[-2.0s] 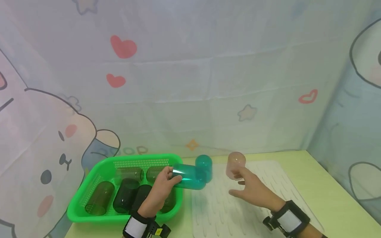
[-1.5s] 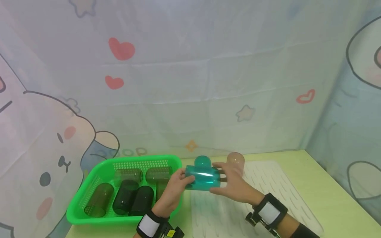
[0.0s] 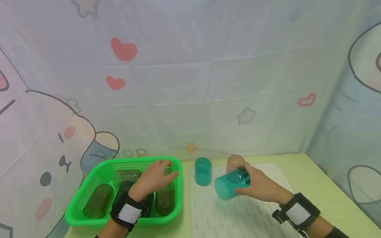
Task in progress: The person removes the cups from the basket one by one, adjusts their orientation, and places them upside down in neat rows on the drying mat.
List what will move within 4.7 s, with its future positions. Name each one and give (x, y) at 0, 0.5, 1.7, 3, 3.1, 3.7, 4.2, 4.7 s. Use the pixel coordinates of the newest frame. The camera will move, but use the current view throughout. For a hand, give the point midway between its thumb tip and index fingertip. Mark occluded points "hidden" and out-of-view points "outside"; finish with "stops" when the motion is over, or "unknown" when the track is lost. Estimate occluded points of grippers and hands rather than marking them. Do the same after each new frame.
large teal plastic cup: (232, 183) (251, 182) (265, 165) stops
translucent amber plastic cup: (165, 200) (165, 200) (165, 200) (165, 200) (165, 200) (166, 199) (166, 195) (165, 180)
left hand: (182, 165) (178, 169) (178, 173) (177, 177) (177, 177) (174, 187) (174, 184) (171, 173)
right hand: (235, 172) (250, 173) (262, 156) (253, 166) (251, 166) (247, 169) (245, 170) (240, 172)

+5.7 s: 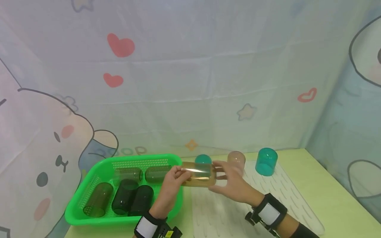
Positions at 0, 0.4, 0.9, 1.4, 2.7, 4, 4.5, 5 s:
translucent amber plastic cup: (199, 175) (204, 173) (209, 173) (212, 182) (206, 190) stops
left hand: (194, 168) (198, 166) (190, 163) (178, 166) (172, 164) (176, 173) stops
right hand: (214, 169) (212, 166) (216, 166) (216, 172) (206, 176) (241, 175) stops

